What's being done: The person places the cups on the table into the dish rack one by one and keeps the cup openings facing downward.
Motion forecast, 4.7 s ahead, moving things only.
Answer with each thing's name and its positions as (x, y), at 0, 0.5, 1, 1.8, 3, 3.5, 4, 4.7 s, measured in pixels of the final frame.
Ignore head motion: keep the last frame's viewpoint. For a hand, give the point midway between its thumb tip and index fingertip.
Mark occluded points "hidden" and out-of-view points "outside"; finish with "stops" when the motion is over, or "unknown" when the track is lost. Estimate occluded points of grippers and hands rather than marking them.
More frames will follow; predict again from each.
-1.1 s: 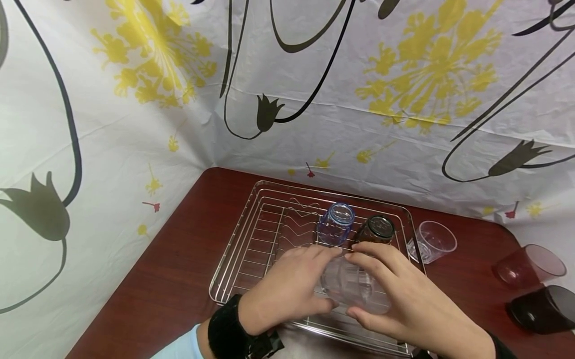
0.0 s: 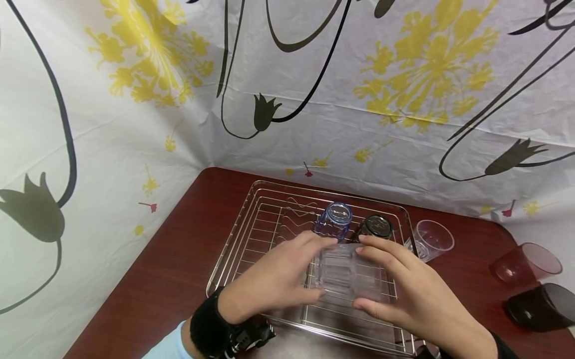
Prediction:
clear plastic cup: (347, 273) (344, 270) (342, 270) (345, 275) (340, 265) (340, 263) stops
left hand: (335, 268) (339, 267) (347, 272) (358, 279) (357, 267) (355, 264) (352, 258) (353, 257)
right hand: (362, 277) (360, 275) (357, 274) (355, 282) (380, 273) (387, 272) stops

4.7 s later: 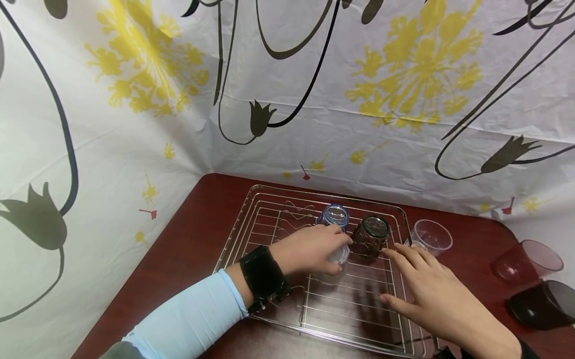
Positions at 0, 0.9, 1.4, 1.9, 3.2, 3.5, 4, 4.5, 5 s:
left hand: (350, 258) (350, 259) (346, 250) (325, 254) (316, 269) (315, 272) stops
right hand: (384, 275) (389, 275) (389, 275) (390, 275) (384, 273) (387, 272) (403, 264) (423, 250) (433, 241)

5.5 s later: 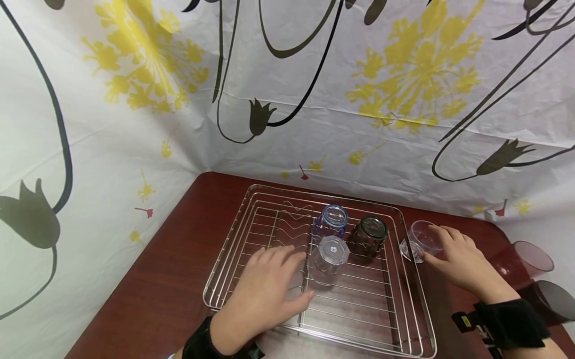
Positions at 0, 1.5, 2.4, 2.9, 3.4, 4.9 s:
clear plastic cup: (421, 241) (414, 241) (436, 248) (452, 247) (442, 252) (360, 276)
left hand: (311, 276) (309, 279) (313, 274) (313, 274) (314, 275) (323, 281)
right hand: (429, 239) (415, 230) (434, 234) (450, 231) (439, 239) (355, 266)

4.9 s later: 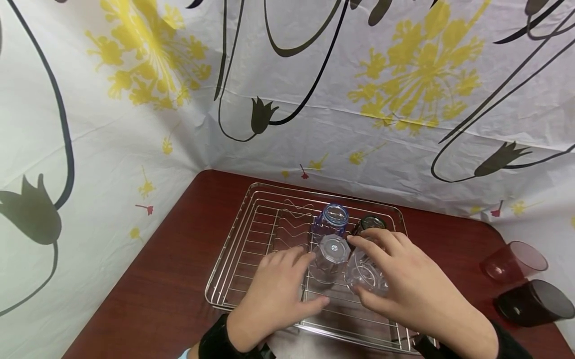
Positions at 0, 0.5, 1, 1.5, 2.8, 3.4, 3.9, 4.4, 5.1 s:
clear plastic cup: (367, 272) (353, 279) (343, 280) (342, 282) (337, 277) (338, 278) (346, 277) (360, 273) (381, 274)
left hand: (324, 279) (331, 280) (337, 286) (339, 284) (341, 278) (357, 283) (365, 283) (378, 274) (397, 274)
right hand: (358, 264) (344, 269) (336, 276) (335, 280) (358, 277) (348, 283) (356, 284) (391, 277) (406, 274)

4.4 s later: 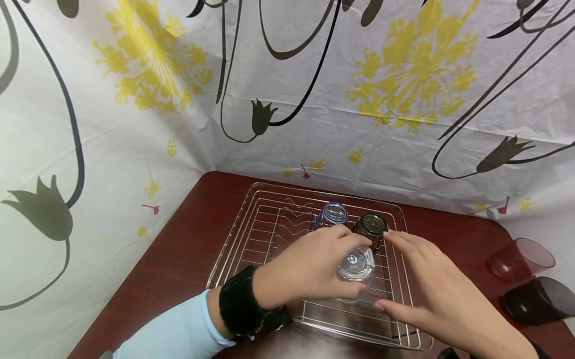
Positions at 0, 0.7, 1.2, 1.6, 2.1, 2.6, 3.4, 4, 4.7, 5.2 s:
clear plastic cup: (354, 267) (377, 269) (382, 263) (383, 262) (382, 261) (379, 262) (376, 263) (368, 264) stops
left hand: (371, 268) (393, 269) (396, 265) (397, 263) (395, 262) (392, 261) (390, 262) (367, 249) (311, 246) (306, 253)
right hand: (383, 270) (396, 267) (395, 267) (397, 269) (396, 270) (394, 271) (390, 272) (390, 266) (394, 264) (400, 265)

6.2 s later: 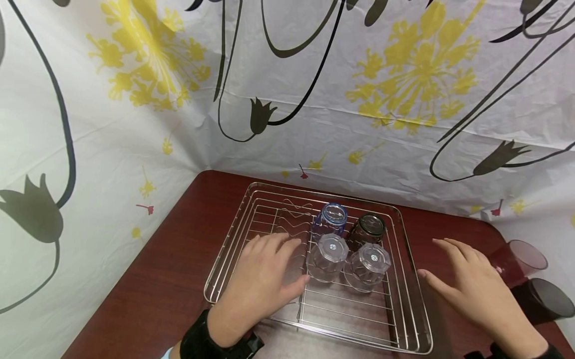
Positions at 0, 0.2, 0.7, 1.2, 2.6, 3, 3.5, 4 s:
dark smoky tumbler: (543, 299) (543, 299) (543, 299) hidden (517, 298) (518, 294) (494, 265) hidden
left hand: (306, 261) (306, 261) (306, 261) (306, 262) (308, 263) (310, 264) (318, 267) unknown
right hand: (432, 257) (446, 254) (481, 259) (505, 268) (524, 278) (529, 271) (503, 257) (435, 264)

